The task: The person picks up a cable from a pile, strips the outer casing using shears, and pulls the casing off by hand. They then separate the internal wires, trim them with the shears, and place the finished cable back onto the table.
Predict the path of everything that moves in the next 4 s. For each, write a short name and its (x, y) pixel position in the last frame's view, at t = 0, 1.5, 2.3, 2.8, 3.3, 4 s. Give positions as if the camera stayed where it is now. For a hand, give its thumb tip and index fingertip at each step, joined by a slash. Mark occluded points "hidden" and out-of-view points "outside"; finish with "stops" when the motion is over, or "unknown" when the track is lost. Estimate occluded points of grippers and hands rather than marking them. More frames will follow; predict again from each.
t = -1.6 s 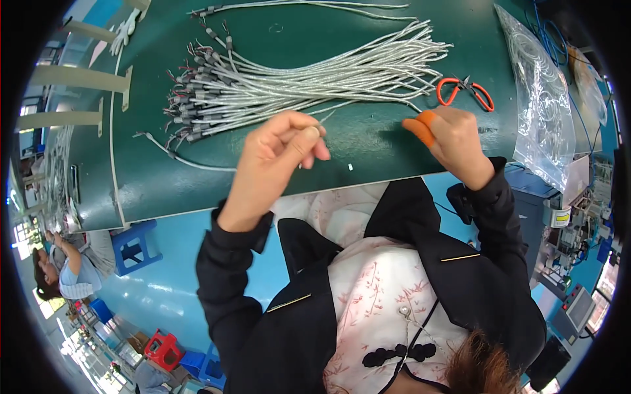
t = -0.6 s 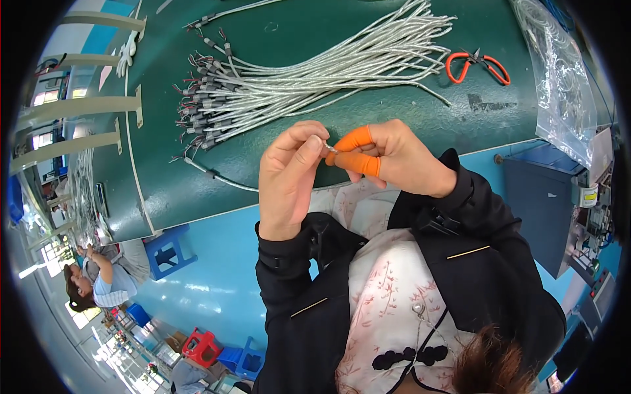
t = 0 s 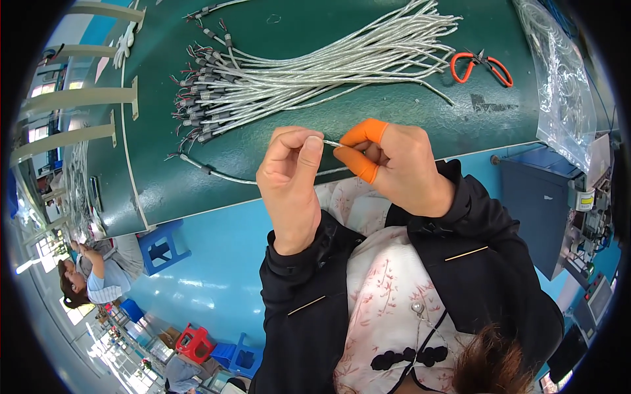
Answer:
silver braided cable: (251, 182) (246, 193) (230, 190) (235, 190) (233, 176) (251, 183)
left hand: (320, 142)/(318, 139) (324, 151)/(326, 138) (305, 146)/(301, 131) (315, 154)/(318, 145) (304, 153)/(304, 150) (323, 147)/(315, 141)
right hand: (342, 152)/(351, 143) (353, 164)/(356, 155) (353, 162)/(355, 154) (350, 162)/(353, 153) (352, 150)/(357, 144) (352, 147)/(352, 143)

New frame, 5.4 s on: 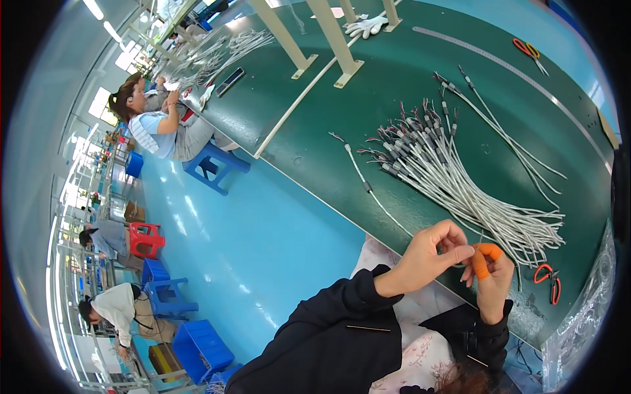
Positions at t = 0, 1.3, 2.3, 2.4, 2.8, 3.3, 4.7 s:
silver braided cable: (404, 230) (410, 229) (404, 222) (405, 221) (408, 223) (418, 229) (413, 235)
left hand: (467, 253)/(466, 243) (287, 52)/(279, 42) (457, 252)/(462, 243) (460, 257)/(464, 248) (460, 271)/(463, 262) (458, 298)/(462, 287) (410, 205)/(414, 197)
right hand: (475, 254)/(472, 250) (484, 243)/(479, 243) (480, 240)/(477, 240) (482, 238)/(479, 239) (485, 230)/(480, 232) (484, 226)/(479, 226) (474, 230)/(464, 228)

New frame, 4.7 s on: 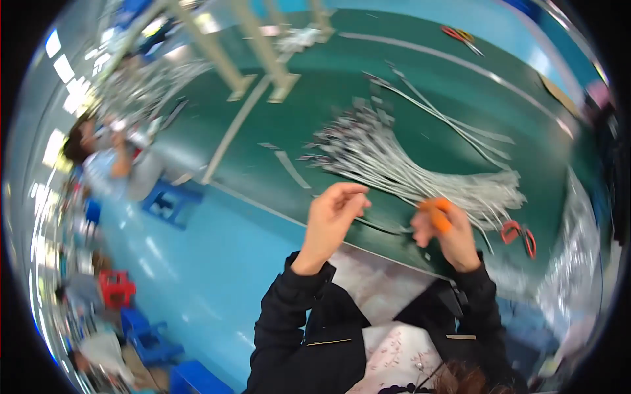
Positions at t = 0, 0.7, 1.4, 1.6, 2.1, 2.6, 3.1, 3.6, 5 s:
silver braided cable: (373, 226) (365, 207) (358, 207) (361, 204) (369, 206) (363, 200) (363, 200) (363, 207) (361, 218)
left hand: (361, 196)/(364, 188) (411, 225)/(412, 214) (408, 214)/(409, 210) (408, 208)/(407, 206) (412, 214)/(413, 211) (406, 211)/(406, 204) (405, 217)/(405, 210) (412, 220)/(413, 211) (412, 223)/(418, 214)
right hand: (433, 207)/(422, 208) (416, 235)/(418, 232) (413, 228)/(415, 226) (413, 225)/(414, 222) (418, 223)/(415, 221) (415, 226)/(414, 226) (414, 231)/(418, 226) (418, 229)/(418, 227) (426, 228)/(417, 230)

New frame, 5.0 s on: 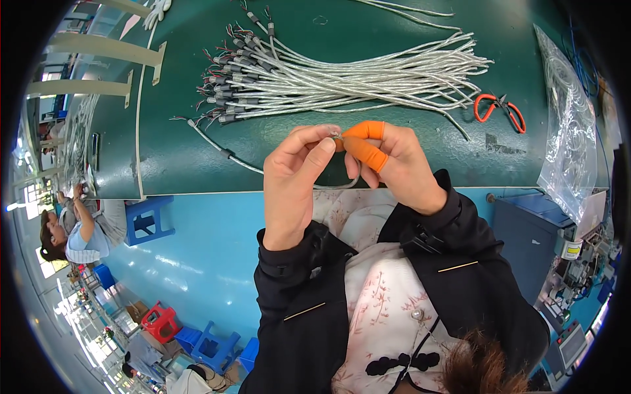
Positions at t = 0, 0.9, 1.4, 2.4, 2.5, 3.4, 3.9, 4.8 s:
silver braided cable: (259, 171) (247, 176) (252, 176) (267, 181) (266, 178) (271, 167) (300, 167) (289, 183)
left hand: (328, 145)/(331, 130) (318, 135)/(326, 139) (325, 129)/(332, 118) (339, 102)/(342, 104) (315, 90)/(321, 91) (349, 120)/(357, 106) (387, 114)/(397, 112) (378, 103)/(388, 99)
right hand: (351, 144)/(341, 150) (345, 143)/(334, 160) (356, 121)/(341, 140) (357, 123)/(350, 121) (356, 123)/(349, 121) (401, 106)/(395, 89) (509, 117)/(513, 108) (528, 124)/(507, 104)

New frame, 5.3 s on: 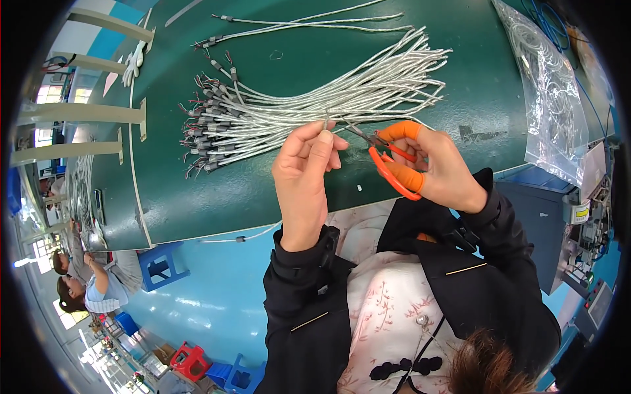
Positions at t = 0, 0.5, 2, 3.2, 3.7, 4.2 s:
silver braided cable: (272, 228) (325, 134) (318, 135) (290, 151) (176, 250) (244, 185)
red-handled shears: (383, 154) (372, 155) (369, 160) (377, 152) (382, 151) (375, 157)
left hand: (326, 136)/(330, 121) (324, 144)/(327, 129) (322, 148)/(317, 134) (292, 165)/(295, 154) (123, 218)/(122, 208) (252, 200)/(252, 185)
right hand: (387, 168)/(387, 141) (383, 173)/(383, 138) (371, 165)/(369, 157) (376, 155)/(374, 145) (376, 154)/(375, 147) (373, 159)/(372, 153)

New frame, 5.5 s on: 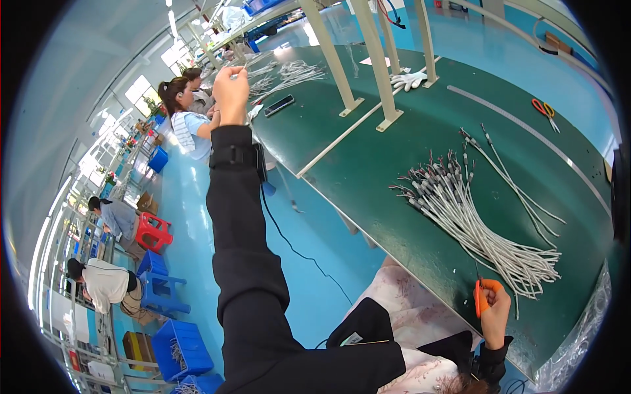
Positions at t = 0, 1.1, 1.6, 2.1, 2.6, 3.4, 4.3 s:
silver braided cable: (279, 172) hidden (307, 60) (298, 157) (397, 293) (435, 303) (462, 278)
red-handled shears: (479, 291) (481, 289) (479, 288) (473, 295) (463, 304) (465, 307) (476, 303)
left hand: (243, 71)/(242, 72) (281, 63)/(283, 63) (306, 64)/(308, 64) (297, 167)/(297, 162) (410, 258)/(416, 256) (451, 281)/(458, 273) (454, 287)/(459, 281)
right hand: (480, 290)/(481, 287) (480, 288)/(480, 286) (478, 285)/(479, 283) (473, 294)/(472, 289) (464, 302)/(466, 294) (462, 314)/(473, 303) (477, 305)/(483, 297)

